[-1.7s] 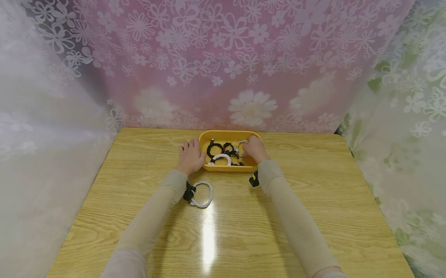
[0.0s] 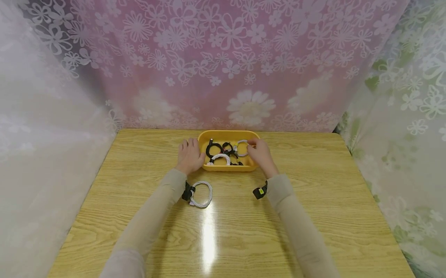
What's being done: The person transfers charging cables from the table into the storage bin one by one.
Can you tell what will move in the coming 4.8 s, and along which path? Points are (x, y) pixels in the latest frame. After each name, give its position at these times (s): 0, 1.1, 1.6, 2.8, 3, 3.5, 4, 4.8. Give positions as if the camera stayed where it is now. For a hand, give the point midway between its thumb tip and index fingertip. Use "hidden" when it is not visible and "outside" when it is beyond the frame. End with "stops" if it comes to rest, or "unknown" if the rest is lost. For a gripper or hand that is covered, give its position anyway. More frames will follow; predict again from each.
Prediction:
coiled white charging cable with black strap: (201, 195) (201, 195) (201, 195) (201, 194) (200, 194) (204, 195) (213, 194) (227, 187)
right hand: (252, 143) (235, 166) (224, 177) (215, 188) (215, 188) (219, 188) (228, 186) (243, 181)

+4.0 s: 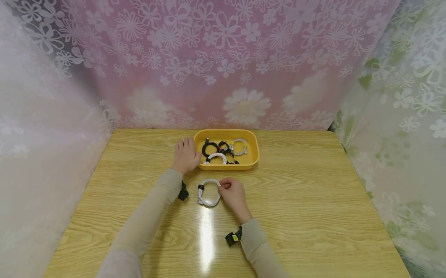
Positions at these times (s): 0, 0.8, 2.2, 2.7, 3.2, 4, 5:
coiled white charging cable with black strap: (209, 193) (224, 185) (238, 163) (242, 154) (243, 151) (242, 155) hidden
right hand: (224, 185) (239, 180) (254, 158) (257, 149) (257, 145) (254, 149) unknown

